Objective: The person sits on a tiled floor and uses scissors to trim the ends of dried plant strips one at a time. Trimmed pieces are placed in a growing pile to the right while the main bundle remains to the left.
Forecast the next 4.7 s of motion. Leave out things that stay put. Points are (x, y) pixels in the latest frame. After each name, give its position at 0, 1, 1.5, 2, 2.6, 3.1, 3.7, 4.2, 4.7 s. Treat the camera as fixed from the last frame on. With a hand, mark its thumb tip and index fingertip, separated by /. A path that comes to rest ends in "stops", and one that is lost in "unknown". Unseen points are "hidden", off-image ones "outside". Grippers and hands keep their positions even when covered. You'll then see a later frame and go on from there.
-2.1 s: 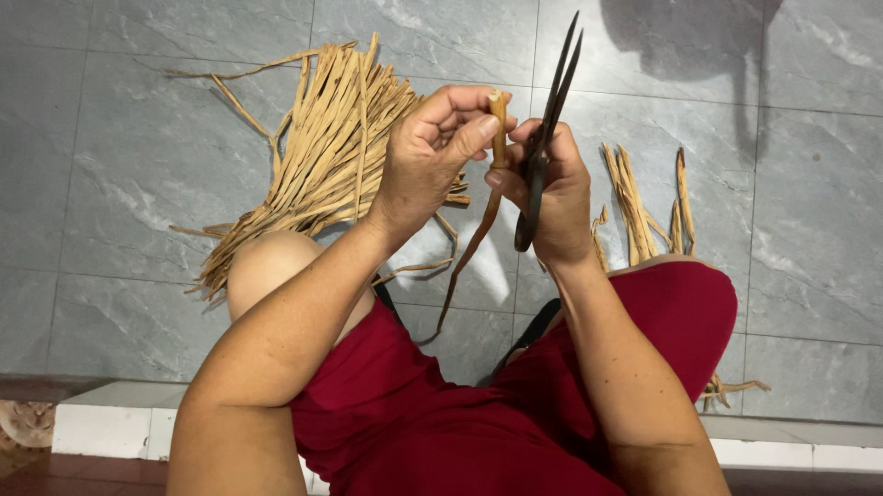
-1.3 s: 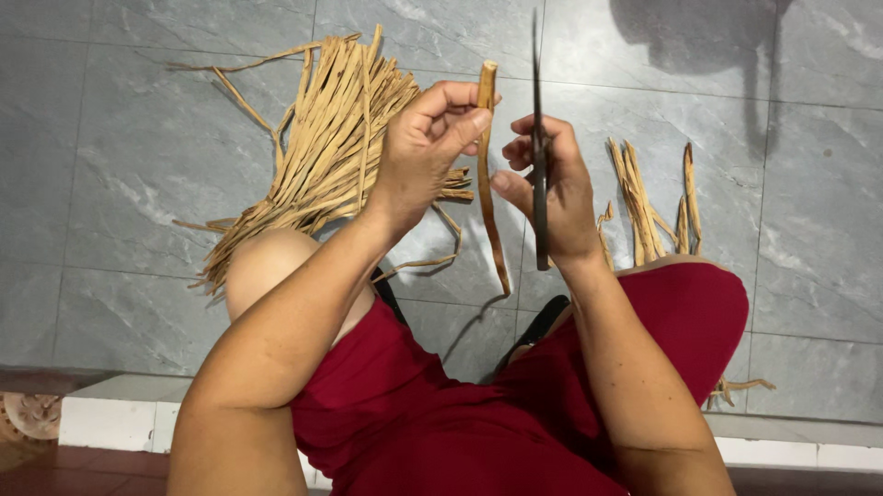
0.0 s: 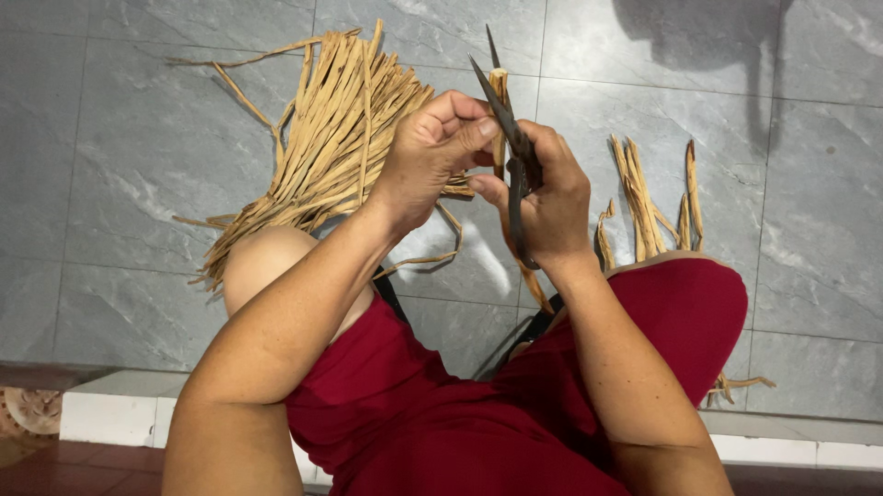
large black scissors: (517, 149) (493, 146) (616, 124) (795, 158) (656, 123) (628, 105) (582, 123) (562, 129) (553, 142)
dried plant strip: (502, 200) (490, 203) (638, 195) (750, 189) hidden hidden hidden hidden hidden
dried plant strip: (368, 116) (368, 116) (368, 116) (368, 116) (382, 123) (560, 148) (543, 152) (507, 154) (524, 183)
left hand: (489, 121)/(492, 126) (461, 111)/(464, 110) (445, 78)/(453, 82) (385, 81)/(375, 79) (395, 159)/(384, 147) (531, 171)/(524, 166) (499, 105)/(509, 77) (499, 108)/(516, 92) (507, 119)/(489, 97)
right hand: (464, 186)/(509, 129) (455, 168)/(474, 133) (611, 120)/(611, 92) (774, 162)/(785, 164) (629, 156)/(650, 113) (582, 115)/(612, 95) (531, 146)/(552, 122) (521, 157)/(532, 123) (504, 160)/(529, 139)

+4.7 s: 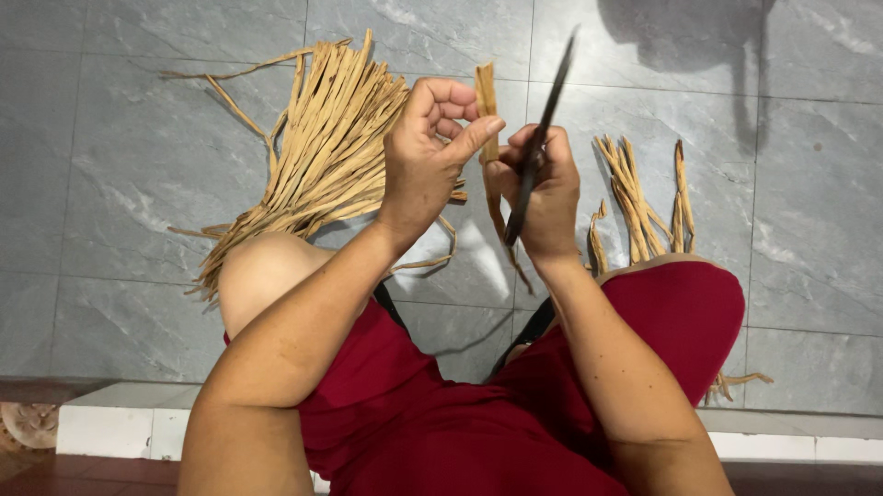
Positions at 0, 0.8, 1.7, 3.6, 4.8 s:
large black scissors: (538, 145) (512, 149) (507, 155) (795, 198) (608, 122)
dried plant strip: (493, 182) (500, 193) (494, 212) (746, 187) hidden
left hand: (492, 123)/(473, 102) (478, 118)/(485, 107) (476, 122)/(478, 126) unknown
right hand: (492, 163)/(515, 142) (470, 179)/(508, 138) (464, 186)/(502, 141) (776, 191)/(789, 155) (585, 152)/(606, 113)

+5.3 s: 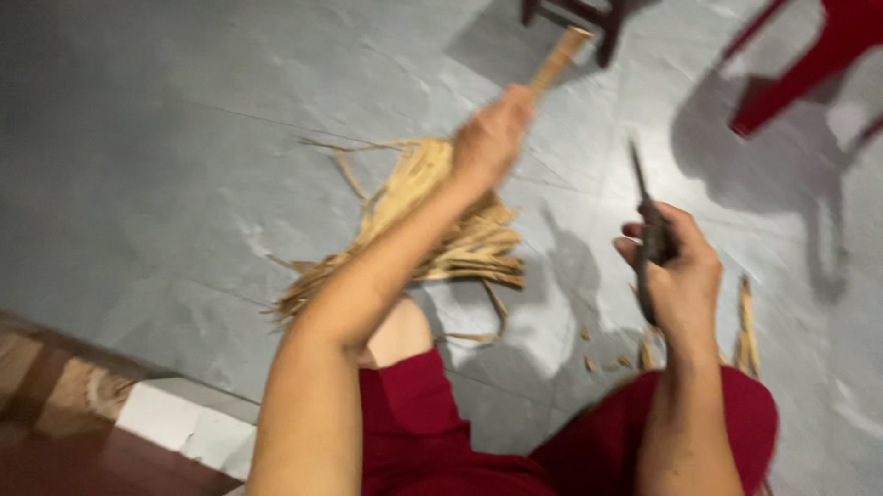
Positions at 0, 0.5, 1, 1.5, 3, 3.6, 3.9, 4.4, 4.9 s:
large black scissors: (650, 231) (601, 233) (581, 233) (569, 253) (661, 237) (666, 234) (645, 237) (589, 243) (585, 242)
dried plant strip: (517, 110) (557, 227) (543, 247) (541, 252) (598, 251) (593, 291) (576, 269) (558, 279) (551, 288)
left hand: (527, 108)/(525, 105) (575, 191)/(580, 181) (558, 185)/(569, 178) (542, 190)/(558, 180) (593, 266)/(595, 255) (589, 258)/(597, 249) (579, 240)/(584, 236) (565, 218)/(569, 217) (561, 214)/(567, 218)
right hand: (621, 243)/(648, 207) (566, 240)/(583, 214) (546, 255)/(560, 231) (538, 275)/(547, 249) (605, 239)/(635, 220) (609, 243)/(637, 219) (590, 245)/(626, 216) (541, 271)/(592, 227) (534, 267)/(586, 229)

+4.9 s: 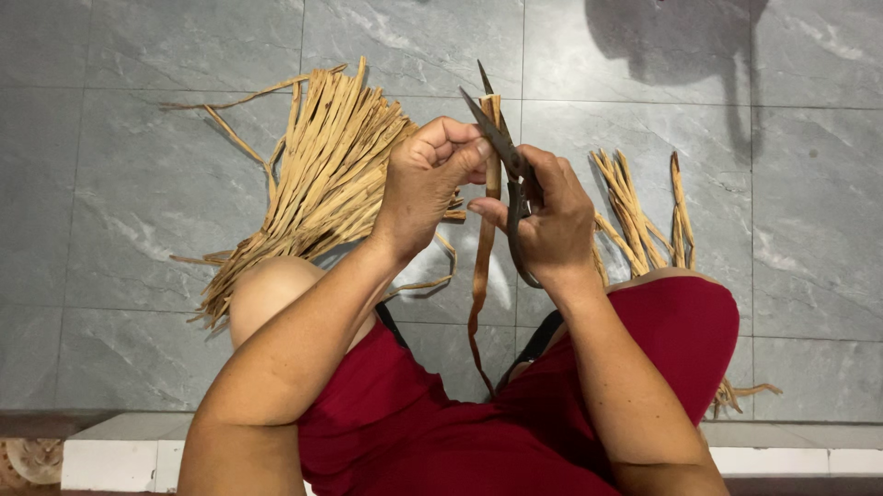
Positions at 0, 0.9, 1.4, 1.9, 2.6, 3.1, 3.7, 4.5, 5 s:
large black scissors: (515, 168) (506, 168) (597, 145) (792, 190) (648, 148) (630, 138) (535, 172) (523, 175) (520, 177)
dried plant strip: (486, 241) (480, 236) (586, 153) (691, 212) hidden hidden (664, 225) stops
dried plant strip: hidden hidden hidden hidden hidden (492, 129) (503, 216) (487, 233) (487, 227)
left hand: (481, 143)/(489, 145) (473, 141)/(478, 139) (433, 101)/(433, 87) (372, 108)/(365, 104) (422, 185)/(421, 175) (497, 107)/(501, 93) (518, 146)/(507, 132) (494, 148)/(494, 144) (491, 153)/(495, 158)
right hand: (465, 210)/(513, 152) (472, 196)/(496, 161) (601, 174)/(594, 130) (783, 203)/(777, 185) (624, 175)/(648, 133) (585, 160)/(603, 122) (495, 209)/(511, 173) (481, 216)/(524, 157) (478, 216)/(515, 165)

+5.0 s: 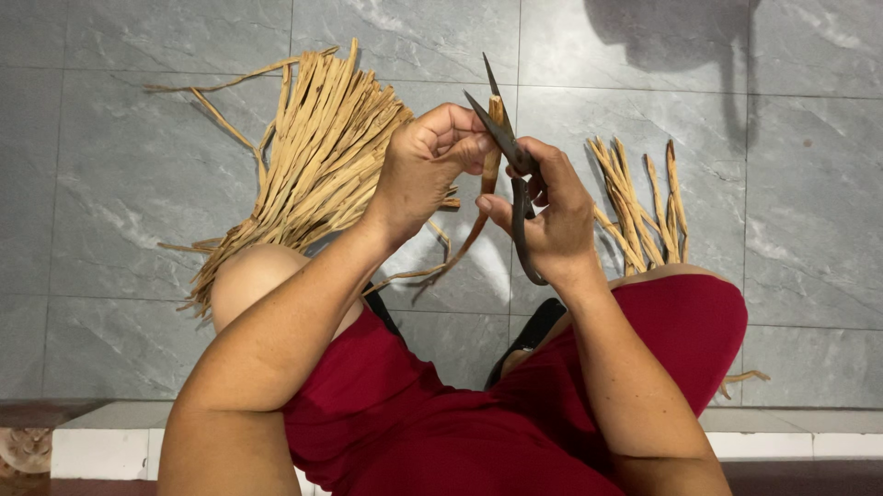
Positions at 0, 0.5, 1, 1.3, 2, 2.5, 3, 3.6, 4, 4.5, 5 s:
large black scissors: (516, 163) (512, 164) (497, 168) (499, 168) (518, 163) (767, 154) (674, 142) (632, 130) (589, 147) (518, 167) (504, 159)
dried plant strip: (481, 214) (479, 225) (466, 223) (464, 226) (506, 195) (745, 154) hidden hidden hidden hidden hidden
dried plant strip: hidden hidden hidden hidden hidden hidden hidden hidden (476, 79) (484, 183) (475, 183)
left hand: (486, 137)/(491, 142) (478, 132)/(486, 132) (461, 134)/(467, 129) (464, 143)/(469, 143) (456, 121)/(460, 113) (385, 74)/(373, 83) (409, 144)/(404, 150) (415, 138)/(409, 136) (479, 48)/(484, 33) (478, 100)/(494, 80) (472, 97)/(470, 81)
right hand: (473, 203)/(510, 150) (473, 200)/(504, 155) (466, 198)/(489, 163) (465, 200)/(488, 165) (501, 173)/(504, 151) (753, 186)/(764, 154) (653, 162)/(667, 126) (606, 158)/(631, 116) (559, 155)/(571, 119) (483, 188)/(490, 165) (474, 195)/(487, 166)

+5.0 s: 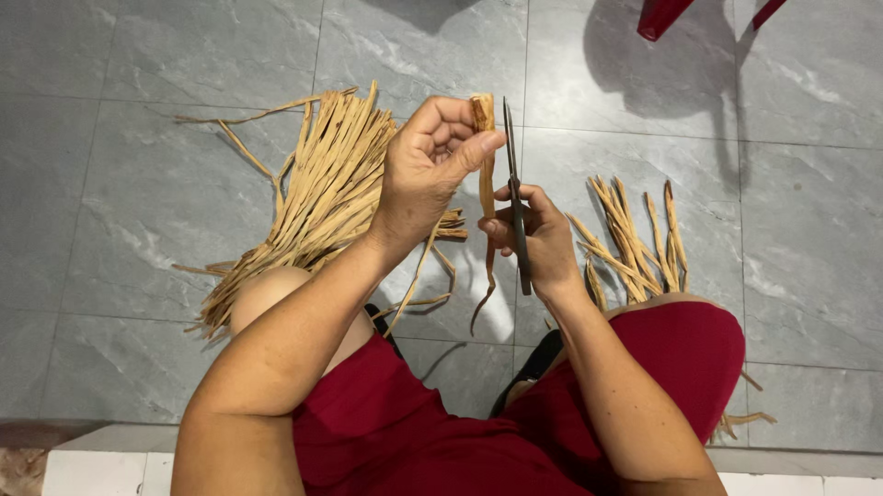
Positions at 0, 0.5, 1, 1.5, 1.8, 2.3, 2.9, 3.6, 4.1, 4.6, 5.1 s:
large black scissors: (515, 193) (550, 187) (534, 191) (544, 191) (547, 190) (537, 193) (528, 192) (507, 188) (487, 195) (780, 266) (785, 201)
dried plant strip: (488, 214) (512, 214) (512, 233) (494, 249) (500, 249) (493, 252) (495, 257) (485, 259) (475, 242) (743, 250) (683, 211)
left hand: (490, 136)/(488, 122) (493, 145)/(504, 136) (497, 154)/(503, 143) (500, 157)/(514, 148) (512, 162)/(511, 146) (500, 156)/(505, 154) (497, 161)/(500, 165) (474, 163)/(478, 165) (447, 146)/(451, 145) (443, 148)/(432, 149) (451, 240)/(452, 216)
right hand: (485, 225)/(498, 199) (504, 222)/(547, 169) (489, 231)/(540, 173) (503, 220)/(513, 185) (507, 219)/(522, 186) (492, 228)/(534, 181) (482, 226)/(529, 180) (469, 222)/(500, 179) (458, 214)/(467, 183) (746, 223)/(758, 196) (749, 218)/(786, 176)

